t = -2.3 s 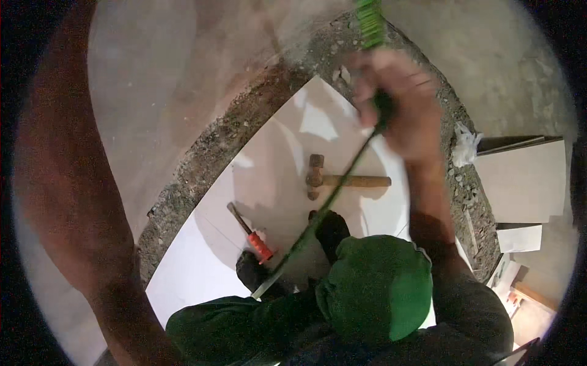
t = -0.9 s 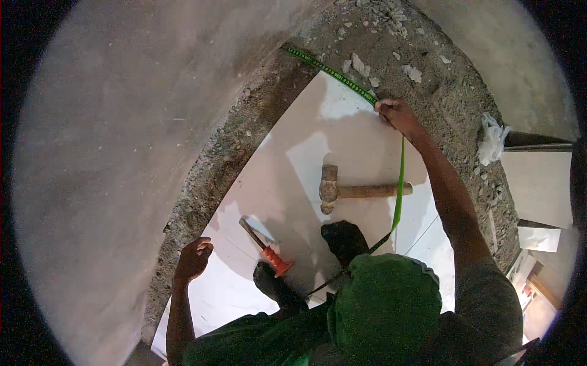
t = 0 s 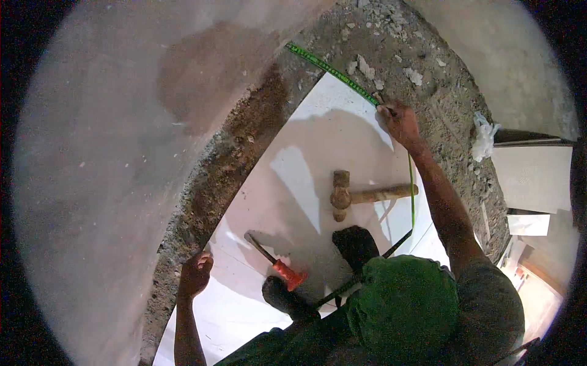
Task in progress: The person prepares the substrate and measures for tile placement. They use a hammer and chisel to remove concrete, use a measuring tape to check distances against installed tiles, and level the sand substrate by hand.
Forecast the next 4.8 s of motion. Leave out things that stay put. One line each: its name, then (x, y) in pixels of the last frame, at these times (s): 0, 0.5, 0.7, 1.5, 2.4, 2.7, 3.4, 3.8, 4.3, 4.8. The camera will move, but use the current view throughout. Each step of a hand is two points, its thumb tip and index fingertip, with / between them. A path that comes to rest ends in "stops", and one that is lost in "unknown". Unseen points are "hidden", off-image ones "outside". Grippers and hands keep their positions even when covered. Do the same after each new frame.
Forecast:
green measuring tape: (371, 99) (373, 100) (370, 100) (373, 104) (377, 106) (378, 106) (376, 106) (373, 104) (369, 105) (410, 102)
left hand: (209, 261)/(209, 256) (210, 258)/(211, 254) (209, 259)/(209, 254) (211, 259)/(210, 254) (219, 249)/(215, 255) (220, 249)/(218, 254) (216, 251)/(213, 253) (214, 244)/(210, 248) (219, 220)/(212, 223) (306, 145)/(300, 132)
right hand: (381, 111)/(381, 109) (385, 109)/(387, 107) (382, 110)/(383, 106) (385, 114)/(386, 111) (389, 117)/(390, 115) (390, 119)/(393, 116) (387, 117)/(390, 116) (385, 117)/(387, 116) (379, 118)/(379, 116) (420, 112)/(416, 107)

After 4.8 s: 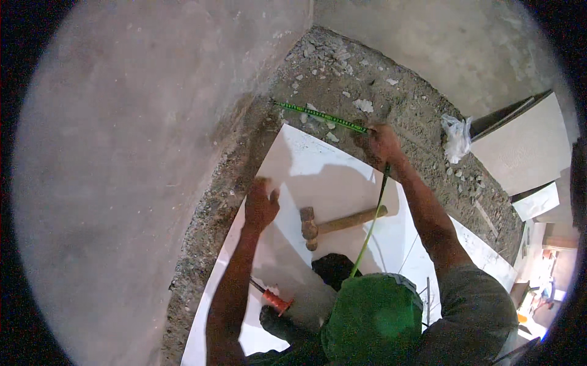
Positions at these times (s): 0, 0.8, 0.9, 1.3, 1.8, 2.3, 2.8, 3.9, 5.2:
green measuring tape: (360, 129) (381, 73) (388, 65) (372, 70) (411, 74) (490, 124) (457, 161) (349, 253) (299, 263)
wooden-handled hammer: (334, 225) (334, 225) (334, 225) (334, 225) (334, 225) (334, 225) (334, 225) (308, 219) (246, 283)
left hand: (276, 191)/(270, 180) (280, 180)/(268, 171) (286, 178)/(273, 169) (275, 183)/(264, 178) (273, 185)/(263, 176) (256, 200)/(254, 187) (329, 238)/(328, 230) (243, 305)/(245, 302) (200, 351)/(199, 355)
right hand: (370, 135)/(367, 132) (387, 78)/(389, 80) (393, 66)/(395, 66) (376, 71)/(375, 71) (413, 74)/(412, 74) (505, 129)/(504, 129) (477, 160)/(468, 157) (326, 220)/(318, 208) (287, 262)/(285, 254)

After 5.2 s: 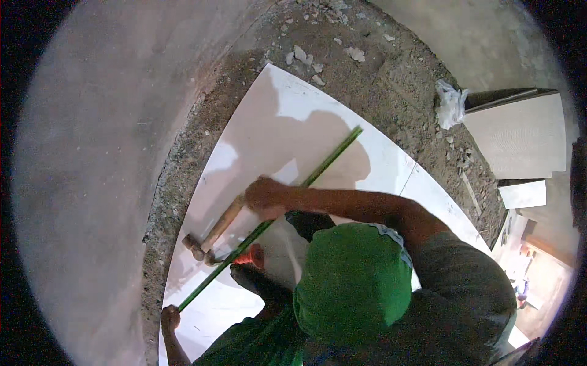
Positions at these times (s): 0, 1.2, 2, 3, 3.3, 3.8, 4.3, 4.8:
green measuring tape: (275, 216) (234, 243) hidden hidden hidden hidden hidden hidden
white plastic bag: (450, 104) (450, 104) (450, 104) (448, 103) (444, 127) (449, 121) (469, 148) (477, 148)
handful of concrete rubble: (320, 8) (320, 8) (320, 8) (320, 8) (320, 8) (320, 8) (320, 8) (320, 26)
left hand: (177, 308)/(176, 312) (263, 257)/(263, 247) (245, 214)/(240, 203) (375, 90)/(369, 87) (375, 119)/(367, 120) (374, 124)/(368, 127) (368, 104)/(363, 104) (330, 10)/(313, 1)
right hand: (260, 211)/(258, 202) (354, 183)/(355, 166) (414, 215)/(426, 201) (430, 116)/(439, 110) (440, 152)/(447, 145) (426, 107)/(437, 103) (469, 158)/(479, 148) (401, 102)/(401, 82)

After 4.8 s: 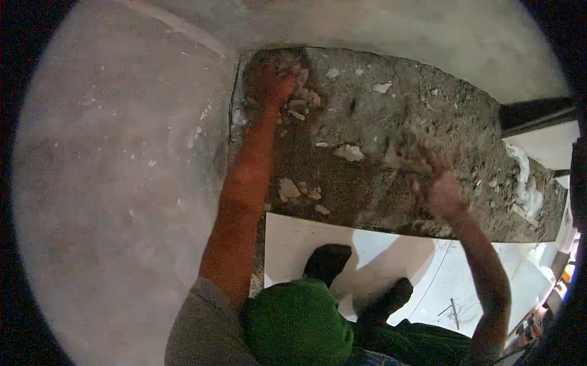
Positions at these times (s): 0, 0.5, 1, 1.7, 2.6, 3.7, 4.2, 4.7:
handful of concrete rubble: (295, 91) (319, 92) (306, 89) (319, 109) (425, 165) hidden hidden hidden
left hand: (292, 67)/(268, 64) (319, 72)/(298, 59) (302, 83)/(289, 75) (318, 102)/(316, 85) (421, 132)/(416, 123) (254, 163)/(246, 150) (298, 116)/(281, 103) (377, 121)/(368, 97)
right hand: (418, 184)/(414, 155) (341, 120)/(340, 92) (315, 87)/(320, 61) (324, 120)/(331, 96) (415, 149)/(408, 139) (285, 217)/(279, 199) (416, 156)/(430, 139) (424, 130)/(432, 112)

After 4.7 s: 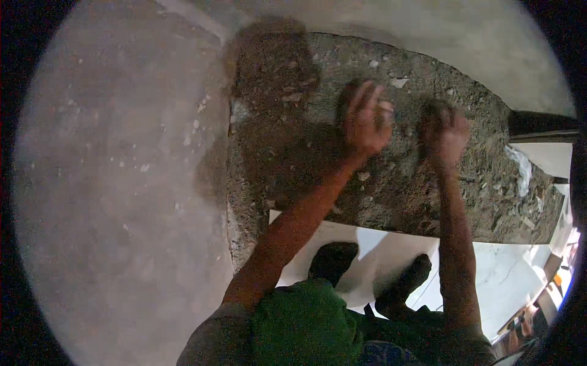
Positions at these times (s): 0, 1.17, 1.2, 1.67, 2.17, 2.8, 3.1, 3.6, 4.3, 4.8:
left hand: (388, 111)/(380, 87) (402, 65)/(385, 42) (416, 69)/(399, 44) (446, 94)/(433, 71) (315, 48)/(291, 38) (239, 59)/(252, 46) (312, 55)/(294, 49) (271, 70)/(257, 56) (247, 122)/(228, 121) (273, 91)/(250, 84)
right hand: (431, 122)/(440, 105) (452, 147)/(467, 140) (454, 149)/(469, 142) (451, 147)/(466, 139) (452, 150)/(467, 143) (448, 147)/(462, 138) (454, 150)/(469, 142) stops

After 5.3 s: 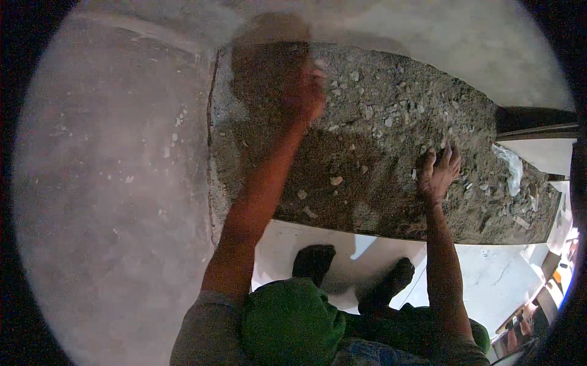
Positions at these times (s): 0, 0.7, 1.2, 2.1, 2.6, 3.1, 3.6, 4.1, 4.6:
left hand: (326, 77)/(318, 67) (417, 107)/(413, 83) (285, 136)/(273, 125) (256, 173)/(251, 157) (301, 146)/(289, 123) (309, 123)/(290, 105) (303, 128)/(288, 109) (297, 125)/(283, 109) (294, 124)/(282, 107)
right hand: (432, 150)/(449, 143) (431, 147)/(447, 140) (315, 178)/(305, 158) (384, 219)/(376, 203) (341, 168)/(334, 152) (364, 120)/(367, 98) (391, 101)/(393, 79) (453, 123)/(456, 121) (456, 147)/(464, 131)

